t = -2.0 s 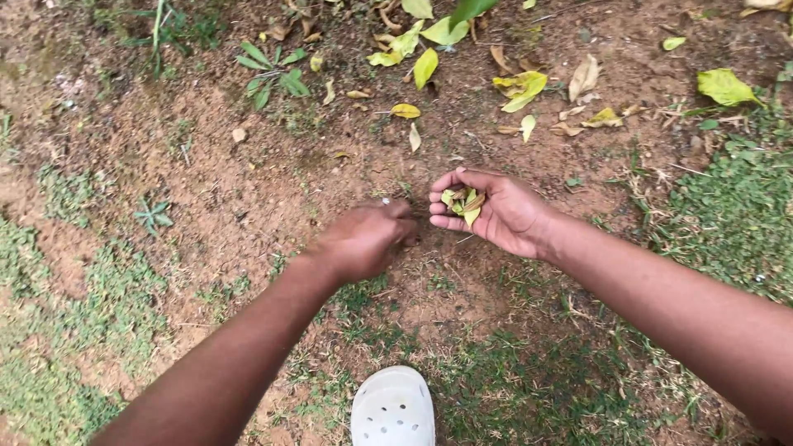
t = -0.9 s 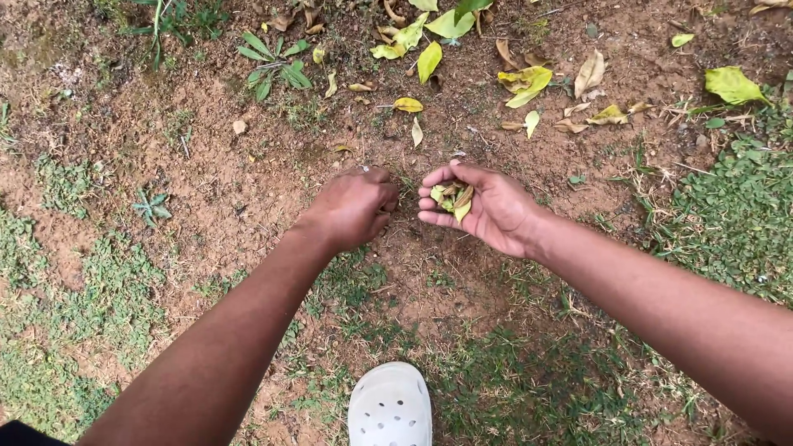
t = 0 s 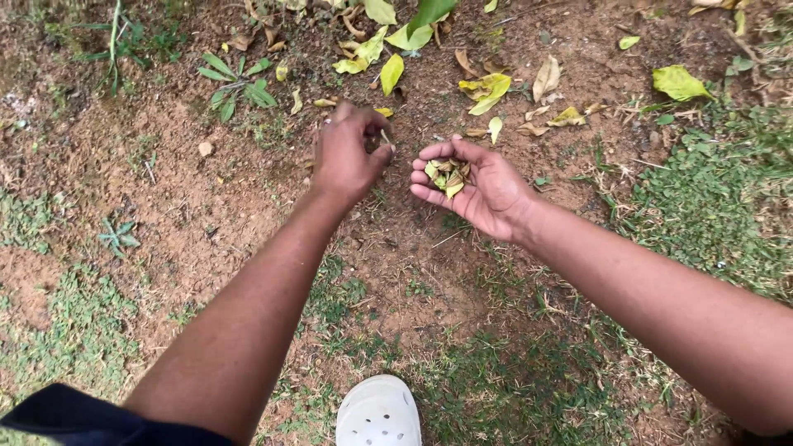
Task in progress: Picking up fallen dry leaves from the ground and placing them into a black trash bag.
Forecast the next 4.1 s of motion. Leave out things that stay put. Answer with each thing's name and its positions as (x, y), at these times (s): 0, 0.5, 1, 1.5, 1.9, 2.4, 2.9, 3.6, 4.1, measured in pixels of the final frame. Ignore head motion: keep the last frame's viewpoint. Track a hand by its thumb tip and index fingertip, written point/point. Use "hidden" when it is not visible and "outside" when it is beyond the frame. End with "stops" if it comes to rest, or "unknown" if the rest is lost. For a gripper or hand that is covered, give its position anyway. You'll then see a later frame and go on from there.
bunch of small dry leaves: (446, 176) (491, 146) (564, 135) (553, 138) (558, 139) (561, 131) (562, 134) stops
large yellow leaf: (487, 92) (487, 92) (499, 84) (573, 110) (570, 118) (570, 114) (570, 118) (565, 123) (565, 125)
left hand: (389, 151)/(384, 132) (486, 113)/(483, 110) (499, 116)/(505, 73) (578, 105)/(568, 93) (488, 118)/(488, 90) (570, 97)/(555, 94) (485, 143)/(485, 133) (474, 144)/(467, 119) (483, 137)/(483, 132)
right hand: (461, 133)/(429, 155) (514, 107)/(489, 117) (599, 96)/(561, 102) (593, 91)/(551, 83) (610, 89)/(563, 90) (605, 89)/(558, 86) (607, 89)/(566, 92) (601, 95)/(560, 99) (597, 96)/(561, 101)

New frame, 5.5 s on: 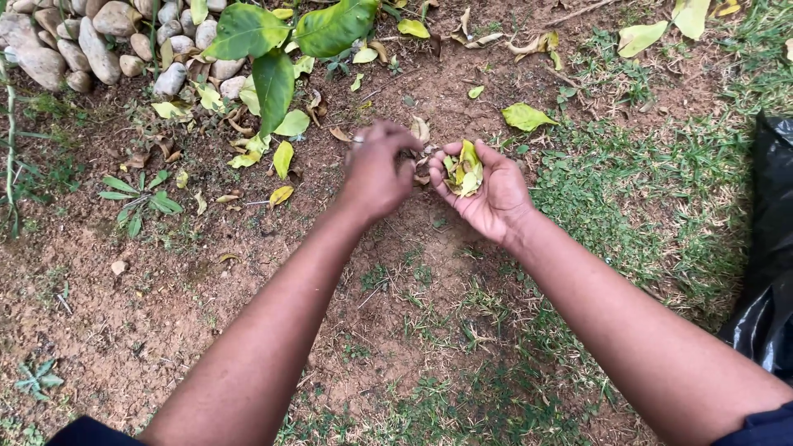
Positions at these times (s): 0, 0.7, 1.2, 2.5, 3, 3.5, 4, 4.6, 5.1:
bunch of small dry leaves: (460, 177) (554, 182) outside hidden hidden hidden hidden hidden hidden
broad yellow-green leaf: (525, 118) (525, 118) (525, 118) (525, 118) (529, 122) (533, 126) (581, 149) (535, 172) (593, 164)
tan dry leaf: (420, 129) (581, 148) outside hidden hidden hidden hidden hidden hidden
left hand: (412, 170)/(419, 153) (589, 202)/(608, 176) unknown
right hand: (478, 139)/(449, 149) (601, 150)/(572, 130) outside outside outside (646, 179)/(614, 164) (641, 137)/(597, 118) (588, 154)/(546, 144) (662, 151)/(623, 128)

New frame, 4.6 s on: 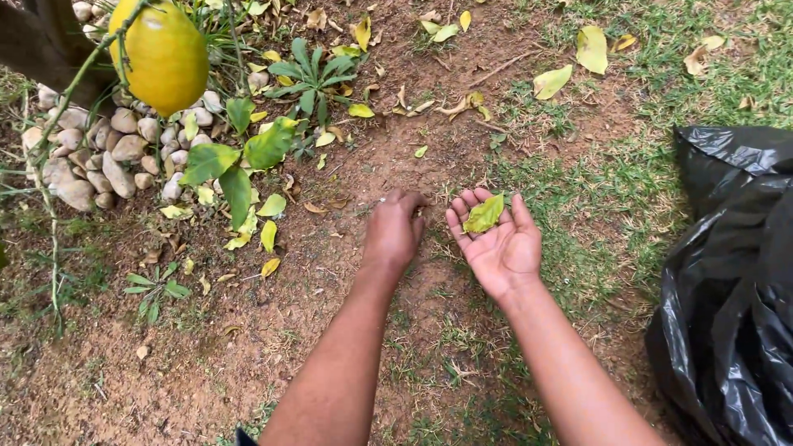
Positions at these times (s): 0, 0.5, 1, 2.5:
broad yellow-green leaf: (484, 213) (526, 201) outside hidden
left hand: (425, 222)/(426, 202) (538, 179)/(539, 167) outside (476, 81)/(455, 81)
right hand: (518, 194)/(480, 192) (567, 186)/(530, 173) outside (616, 143)/(582, 126)

